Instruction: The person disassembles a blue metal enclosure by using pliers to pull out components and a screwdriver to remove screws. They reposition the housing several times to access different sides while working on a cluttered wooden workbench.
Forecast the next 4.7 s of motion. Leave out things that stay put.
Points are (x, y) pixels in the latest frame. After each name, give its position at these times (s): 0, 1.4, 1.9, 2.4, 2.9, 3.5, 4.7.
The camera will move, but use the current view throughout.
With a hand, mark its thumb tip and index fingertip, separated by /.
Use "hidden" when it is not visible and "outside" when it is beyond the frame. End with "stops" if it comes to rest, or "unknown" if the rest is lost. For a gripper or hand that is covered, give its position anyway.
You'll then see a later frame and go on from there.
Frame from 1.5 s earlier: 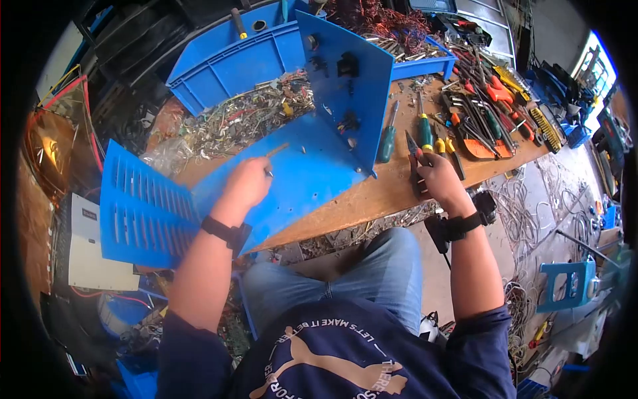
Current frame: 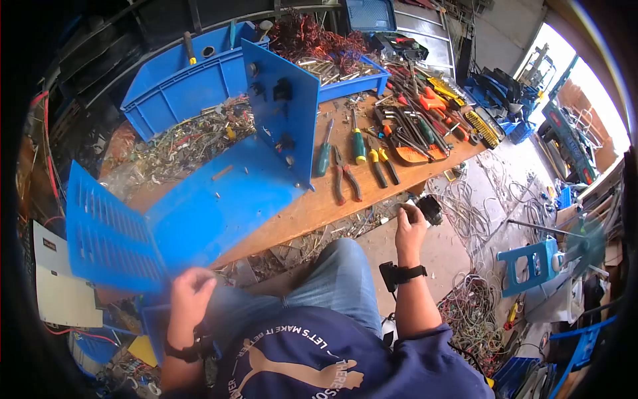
blue U-shaped metal enclosure: (227, 202) (227, 202) (227, 202) (227, 202) (223, 207) (213, 211) (208, 200)
left hand: (211, 283)/(210, 279) (197, 351)/(192, 345) (201, 337)/(196, 330) (149, 299)/(130, 281) (146, 271)/(119, 260) (103, 251)/(97, 237) (102, 216)/(102, 201)
right hand: (401, 208)/(402, 205) (332, 230)/(333, 224) (280, 227)/(285, 221) (299, 156)/(314, 142) (295, 139)/(297, 132) (231, 109)/(268, 107) (271, 125)/(293, 129)

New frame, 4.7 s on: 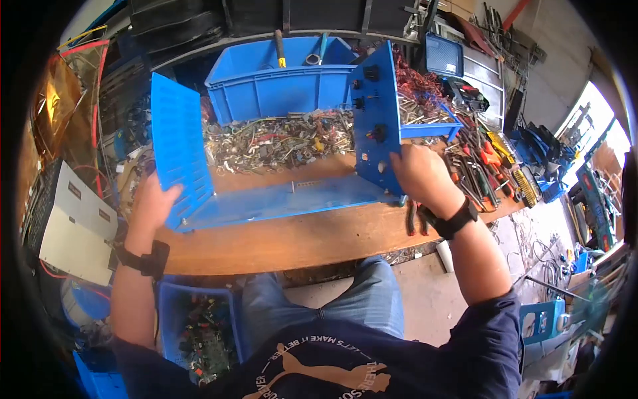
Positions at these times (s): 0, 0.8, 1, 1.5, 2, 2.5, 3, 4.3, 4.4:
blue U-shaped metal enclosure: (287, 202) (300, 197) (293, 196) (281, 191) (278, 183) (292, 179) stops
red-handled needle-nose pliers: (416, 214) (416, 214) (416, 214) (416, 214) (416, 214) (416, 211) (419, 210) (248, 278) (239, 282)
left hand: (174, 187)/(175, 171) (178, 204)/(190, 188) (177, 206)/(189, 193) (167, 178)/(172, 178) (170, 167)/(174, 173) (134, 148)/(132, 148) (250, 324)/(255, 313) (235, 283)/(244, 283) (224, 288)/(233, 290)
right hand: (392, 156)/(405, 164) (397, 121)/(403, 126) (390, 117)/(397, 118) (374, 112)/(388, 119) (408, 75)/(412, 75) (417, 223)/(434, 211) (416, 219)/(424, 216) (397, 184)/(408, 183) (393, 185)/(408, 184)

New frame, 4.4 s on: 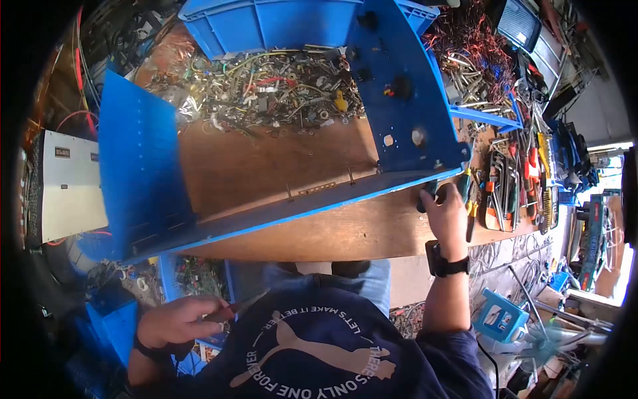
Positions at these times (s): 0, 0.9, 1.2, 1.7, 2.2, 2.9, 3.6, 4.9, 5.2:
red-handled needle-nose pliers: (231, 310) (162, 203) (224, 188) (223, 207) (241, 211) (245, 209) hidden hidden hidden
green-handled screwdriver: (428, 193) (467, 204) (471, 243) (445, 255) (435, 262) (430, 262) (337, 292) (331, 283) (324, 272)
left hand: (219, 331)/(227, 319) (125, 227)/(117, 237) (201, 200)/(184, 199) (202, 218)/(193, 216) (215, 220)/(207, 220) (219, 218)/(210, 216) (239, 228)/(242, 236) (248, 230)/(244, 232) (224, 206)/(214, 208)
right hand: (424, 193)/(440, 194) (482, 209)/(473, 221) (489, 252)/(472, 264) (461, 284)/(445, 280) (448, 291)/(438, 285) (440, 292)/(433, 283) (351, 323)/(358, 317) (336, 317)/(354, 307) (368, 286)/(340, 283)

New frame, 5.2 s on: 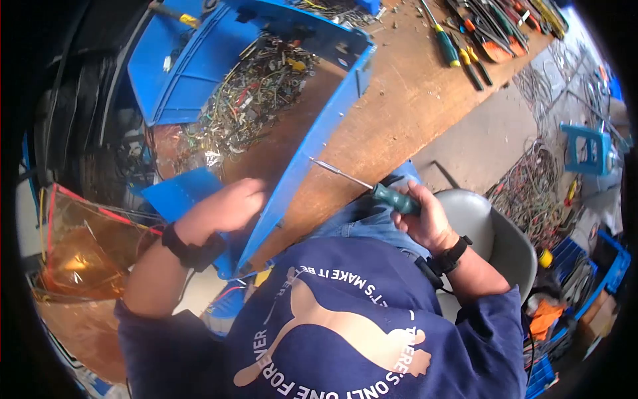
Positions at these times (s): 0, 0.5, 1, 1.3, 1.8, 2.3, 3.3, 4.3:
green-handled screwdriver: (373, 190) (379, 185) (375, 190) (370, 198) (374, 182) (389, 160) (390, 157) (392, 151)
left hand: (264, 195)/(263, 201) (265, 199)/(262, 205) (267, 199)/(265, 204) (269, 197)/(265, 204) (271, 185)/(268, 200) (283, 173)/(284, 182) (280, 173)/(279, 186) (281, 171)/(286, 178)
right hand: (411, 179)/(389, 190) (415, 178)/(399, 186) (406, 191)/(390, 206) (391, 208)/(387, 214) (386, 209)/(391, 199) (421, 156)/(417, 166) (431, 155)/(416, 171) (439, 144)/(418, 159)

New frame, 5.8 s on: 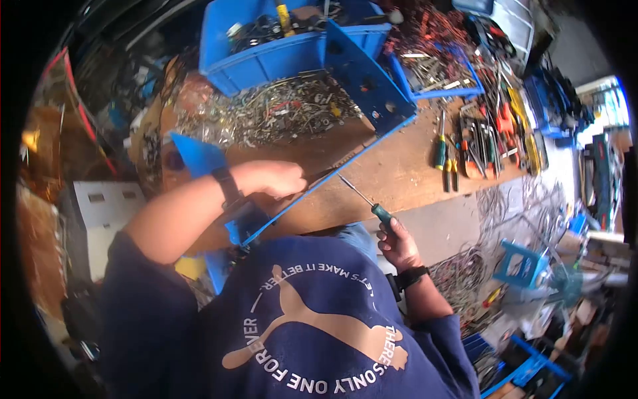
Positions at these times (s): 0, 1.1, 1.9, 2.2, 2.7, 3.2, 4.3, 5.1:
right hand: (399, 214)/(387, 220) (399, 211)/(385, 226) (408, 205)/(392, 214) (404, 211)/(389, 213) (403, 211)/(384, 223) (405, 211)/(384, 224) (402, 215)/(384, 227) (400, 213)/(385, 221)

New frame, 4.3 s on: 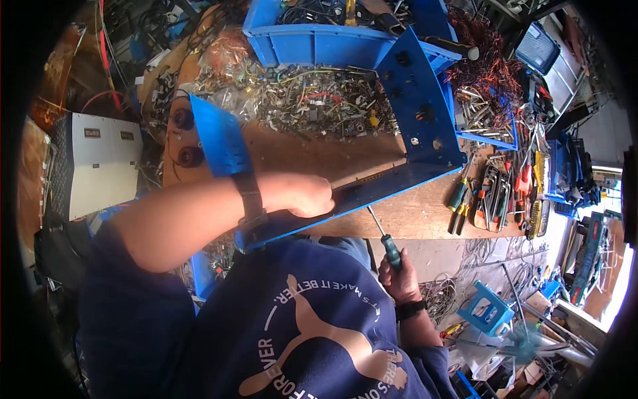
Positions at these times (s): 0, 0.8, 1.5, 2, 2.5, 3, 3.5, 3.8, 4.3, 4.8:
green-handled screwdriver: (385, 237) (387, 235) (391, 235) (353, 238) (353, 238) (343, 210) (425, 227) (469, 203) (445, 195) (445, 195)
left hand: (331, 205)/(314, 205) (317, 198)/(304, 194) (320, 200)/(305, 199) (321, 203)/(309, 200) (324, 199)/(310, 197) (324, 199)/(313, 196) (322, 197)/(309, 194) (323, 199)/(310, 194) (321, 199)/(309, 196) (318, 196)/(305, 196)
right hand: (408, 249)/(387, 256) (408, 248)/(391, 251) (410, 247)/(396, 251) (390, 239)/(381, 234) (358, 239)/(360, 217) (336, 219)/(334, 210) (427, 231)/(428, 228) (474, 209)/(471, 207) (437, 211)/(430, 210) (368, 205)/(361, 210)

